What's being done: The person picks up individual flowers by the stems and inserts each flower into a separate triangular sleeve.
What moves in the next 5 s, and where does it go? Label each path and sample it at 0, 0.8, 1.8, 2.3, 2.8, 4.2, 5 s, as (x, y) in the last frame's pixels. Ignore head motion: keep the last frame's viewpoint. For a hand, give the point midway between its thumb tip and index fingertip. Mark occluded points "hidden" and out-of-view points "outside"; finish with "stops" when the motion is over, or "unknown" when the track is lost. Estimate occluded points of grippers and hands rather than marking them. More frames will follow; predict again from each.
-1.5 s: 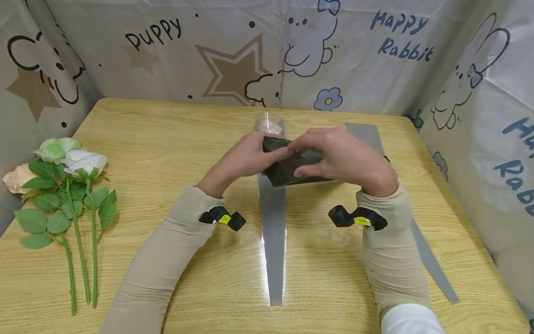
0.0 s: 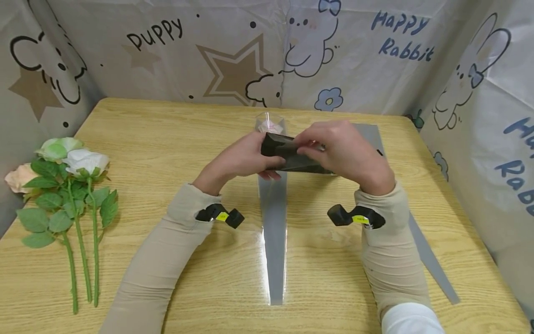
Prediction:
white rose: (93, 202) (93, 202) (93, 202) (103, 195) hidden (154, 95) (142, 71)
left hand: (279, 155) (193, 117) (90, 186) (97, 190) unknown
right hand: (290, 149) (301, 143) (298, 145) (299, 145) (300, 144) stops

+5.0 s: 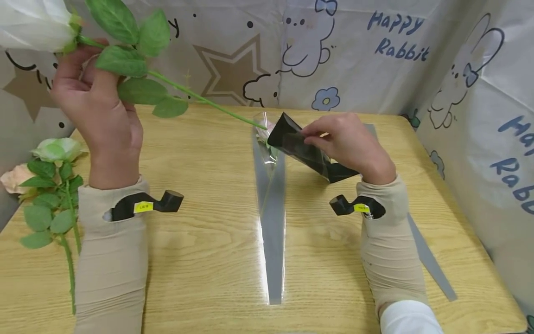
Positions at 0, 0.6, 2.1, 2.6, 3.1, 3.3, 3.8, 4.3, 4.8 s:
black triangular flower sleeve: (315, 157) (317, 157) (317, 164) (316, 166) (316, 169) (316, 171) (315, 171) stops
white rose: (138, 67) (182, 79) (251, 112) (248, 108) (243, 106) (246, 109) (259, 116) stops
left hand: (115, 52) (166, 69) (235, 102) (236, 99) (230, 96) (232, 99) (246, 108) (252, 114) (253, 113)
right hand: (297, 140) (297, 140) (290, 142) (287, 144) (285, 147) (284, 148) (286, 145) (293, 140) (295, 137)

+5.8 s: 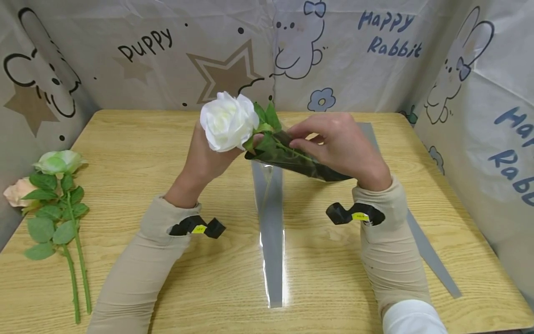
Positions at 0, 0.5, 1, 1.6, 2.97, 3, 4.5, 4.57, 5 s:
black triangular flower sleeve: (310, 168) (311, 167) (313, 169) (313, 169) (315, 171) (315, 171) (307, 172) (301, 168) (275, 176)
white rose: (260, 136) (258, 128) (269, 130) (281, 140) (296, 149) (296, 149) (294, 140) (290, 135) (264, 124)
left hand: (248, 124) (231, 106) (241, 116) (249, 123) (258, 142) (259, 143) (257, 130) (263, 131) (252, 122)
right hand: (283, 141) (285, 139) (286, 137) (287, 135) (285, 137) (285, 137) (282, 101) (280, 95) (260, 82)

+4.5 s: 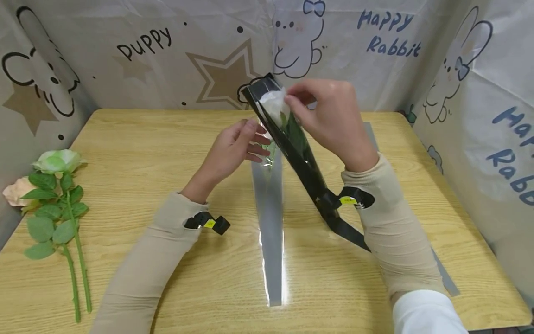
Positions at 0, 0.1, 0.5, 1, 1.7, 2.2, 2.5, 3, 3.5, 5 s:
black triangular flower sleeve: (306, 172) (300, 167) (274, 176) (249, 183) (238, 198) (243, 200) stops
white rose: (294, 139) (290, 135) (263, 124) (244, 136) (236, 156) (239, 158) stops
grey triangular flower sleeve: (370, 136) (370, 136) (370, 136) (370, 136) (370, 136) (370, 136) (370, 136) (349, 129) (351, 132) (407, 195)
left hand: (257, 129) (263, 131) (251, 122) (228, 123) (220, 137) (224, 136) (223, 133) (226, 131) (228, 133) (230, 138)
right hand: (281, 100) (279, 95) (259, 81) (246, 121) (239, 146) (261, 142) (296, 133) (331, 144) (336, 152) (333, 126)

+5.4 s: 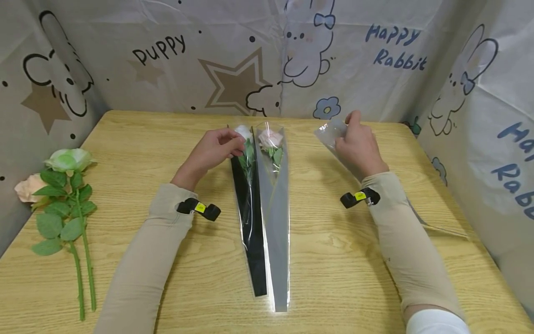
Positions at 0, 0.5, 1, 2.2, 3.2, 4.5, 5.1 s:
grey triangular flower sleeve: (344, 156) (337, 164) (321, 175) (314, 179) (301, 185) (296, 180) (298, 181)
left hand: (239, 142) (243, 142) (258, 147) (266, 150) (265, 148) (269, 159) (267, 158)
right hand: (335, 131) (315, 140) (296, 140) (285, 151) (265, 150) (264, 164) (270, 164)

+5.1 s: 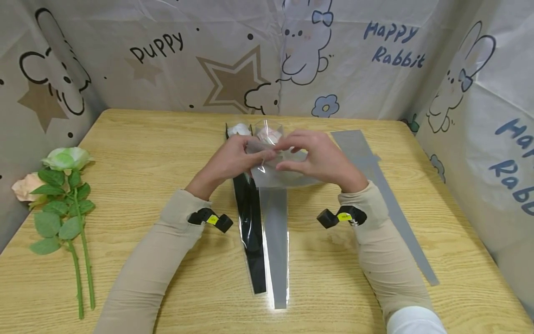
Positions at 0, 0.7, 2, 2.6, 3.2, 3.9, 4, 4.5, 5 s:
grey triangular flower sleeve: (296, 178) (294, 171) (291, 167) (293, 165) (290, 169) (291, 165) (291, 166) (283, 165) (285, 162)
right hand: (269, 161) (273, 155) (272, 152) (277, 148) (270, 154) (273, 148) (272, 149) (267, 154) (274, 148)

